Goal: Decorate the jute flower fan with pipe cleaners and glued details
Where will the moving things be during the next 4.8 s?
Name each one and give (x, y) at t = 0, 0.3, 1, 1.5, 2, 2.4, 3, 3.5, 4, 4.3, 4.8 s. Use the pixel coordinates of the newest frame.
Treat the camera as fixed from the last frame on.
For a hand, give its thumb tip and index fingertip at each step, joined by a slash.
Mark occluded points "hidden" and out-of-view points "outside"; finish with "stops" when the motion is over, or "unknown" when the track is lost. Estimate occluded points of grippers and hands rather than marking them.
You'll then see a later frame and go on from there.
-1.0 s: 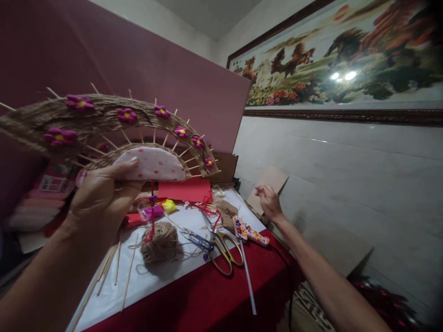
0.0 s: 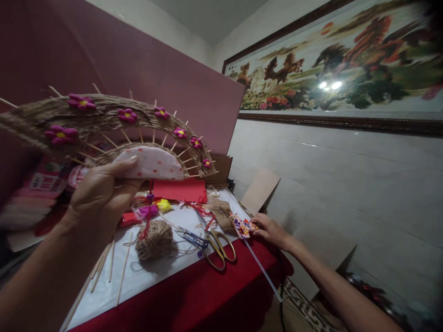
jute fan with pink flowers: (128, 138) (129, 139) (132, 137) (137, 136) (129, 124) (122, 111) (116, 94) (136, 110) (134, 112) stops
thin wooden skewer: hidden hidden hidden hidden (259, 200) (235, 206) (237, 198) (237, 195) (230, 197) stops
right hand: (252, 231)/(250, 226) (250, 230)/(248, 227) (248, 231)/(245, 228) (251, 236)/(245, 224) (258, 202)/(250, 203) (237, 201)/(235, 203) (236, 194)/(234, 198) (234, 190)/(232, 196) (230, 194)/(228, 201) stops

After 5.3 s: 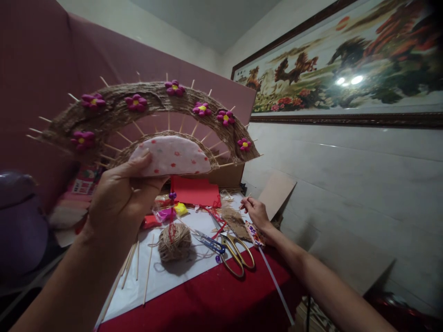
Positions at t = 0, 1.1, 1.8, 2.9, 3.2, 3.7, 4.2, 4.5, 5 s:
jute fan with pink flowers: (163, 126) (163, 126) (164, 127) (166, 128) (174, 131) (185, 143) (186, 145) (185, 143) (181, 142)
floral patterned hot glue gun: (254, 234) (254, 234) (254, 234) (259, 236) (260, 237) (267, 232) (269, 230) (267, 229) (273, 218)
thin wooden skewer: (244, 204) (243, 208) (243, 214) hidden hidden hidden hidden hidden hidden
left hand: (152, 154)/(147, 139) (152, 155)/(148, 140) (152, 156)/(147, 138) (155, 156)/(150, 140) (163, 160)/(157, 143) (177, 166)/(173, 149) (178, 167)/(174, 149) (177, 167)/(176, 151) (174, 165)/(172, 150)
right hand: (244, 198)/(241, 205) (242, 203)/(242, 211) (242, 204)/(241, 213) (270, 244)/(261, 230) (271, 242)/(262, 229) (272, 239)/(267, 228) (275, 237)/(269, 226) (272, 236)/(268, 224) (276, 225)/(274, 224)

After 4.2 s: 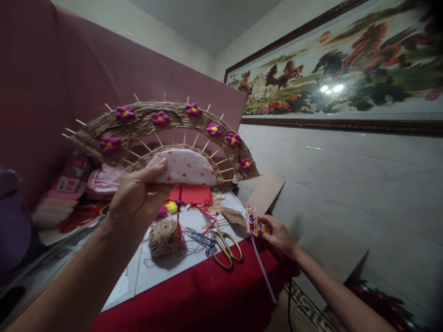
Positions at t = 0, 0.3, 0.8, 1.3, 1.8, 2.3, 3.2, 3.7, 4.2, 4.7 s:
jute fan with pink flowers: (177, 142) (176, 141) (172, 139) (165, 138) (171, 148) (193, 160) (196, 157) (210, 164) (225, 173) (224, 175)
floral patterned hot glue gun: (255, 223) (254, 222) (258, 210) (268, 200) (264, 207) (261, 212) (251, 224) (271, 204) (269, 203) (267, 202)
left hand: (169, 163)/(165, 146) (168, 163)/(167, 148) (165, 161)/(163, 147) (160, 159)/(157, 144) (167, 167)/(166, 153) (184, 176)/(183, 165) (189, 175)/(193, 169) (207, 186)/(209, 182) (219, 199)/(220, 184) (224, 202)/(227, 190)
right hand: (262, 232)/(257, 221) (259, 230)/(255, 220) (262, 219)/(260, 219) (271, 203)/(267, 201) (260, 214)/(259, 213) unknown

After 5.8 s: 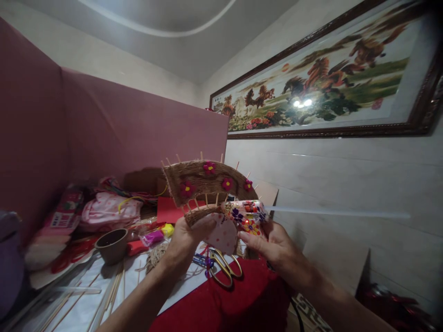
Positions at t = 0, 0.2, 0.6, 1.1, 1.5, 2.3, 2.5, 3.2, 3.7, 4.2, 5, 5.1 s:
jute fan with pink flowers: (213, 195) (214, 195) (214, 195) (214, 194) (214, 194) (202, 196) (175, 180) (181, 181) (192, 183) (202, 188) stops
floral patterned hot glue gun: (247, 216) (248, 216) (247, 216) (248, 216) (249, 216) (291, 210) (282, 220) (239, 243) (236, 238) hidden hidden hidden
thin wooden skewer: hidden hidden hidden hidden hidden (285, 253) (287, 248) (293, 236) (299, 225) (231, 211) stops
left hand: (217, 219)/(221, 208) (218, 221)/(221, 208) (218, 220)/(222, 209) (218, 221)/(222, 209) (219, 218)/(224, 209) (200, 209)/(202, 206) (179, 193)/(175, 190) (180, 194)/(176, 190) (189, 199)/(190, 198) (202, 206)/(207, 205) stops
right hand: (242, 230)/(231, 218) (242, 231)/(230, 220) (241, 232)/(230, 219) (242, 232)/(230, 220) (241, 231)/(231, 221) (279, 219)/(274, 206) (275, 228)/(269, 220) (248, 251)/(235, 234) (287, 224)/(271, 214) (226, 212)/(212, 203) stops

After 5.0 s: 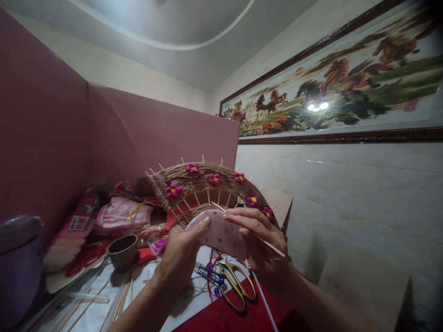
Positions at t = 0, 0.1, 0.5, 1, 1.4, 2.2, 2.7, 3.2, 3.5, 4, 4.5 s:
thin wooden skewer: (248, 230) (245, 230) (247, 231) (248, 229) (243, 230) (244, 229) (246, 230) (248, 228) (247, 228) (239, 230) (222, 233)
left hand: (214, 217)/(219, 216) (214, 217)/(219, 215) (214, 217)/(218, 218) (212, 218)/(217, 213) (211, 218)/(216, 216) (210, 217)/(213, 216) (210, 217)/(215, 211) (210, 217)/(214, 210) (210, 217)/(215, 211) (213, 220)/(212, 209) (214, 225)/(211, 220)
right hand: (244, 231)/(229, 220) (242, 231)/(226, 221) (243, 231)/(226, 222) (243, 230)/(226, 220) (243, 231)/(225, 220) (242, 230)/(226, 218) (242, 233)/(226, 221) (242, 228)/(225, 217) (242, 228)/(226, 217) (236, 231)/(218, 224) (218, 234)/(199, 228)

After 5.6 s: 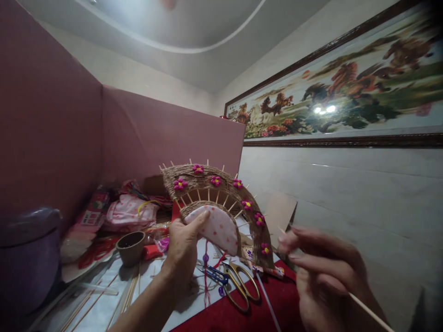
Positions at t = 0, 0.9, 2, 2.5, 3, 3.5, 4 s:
jute fan with pink flowers: (213, 199) (192, 182) (195, 185) (194, 186) (192, 186) (191, 194) (207, 201)
floral patterned hot glue gun: (263, 265) (255, 259) (259, 249) (265, 244) (275, 238) (300, 228) (298, 216)
thin wooden skewer: (343, 289) hidden hidden hidden hidden (295, 266) hidden
left hand: (209, 211)/(204, 208) (181, 204)/(180, 198) (185, 205)/(182, 200) (185, 205)/(183, 200) (185, 205)/(181, 200) (188, 213)/(186, 206) (205, 216)/(200, 212)
right hand: (331, 283)/(295, 262) (265, 266)/(260, 259) (268, 259)/(265, 248) (266, 251)/(263, 245) (275, 237)/(272, 240) (299, 231)/(300, 239) (296, 222)/(289, 229)

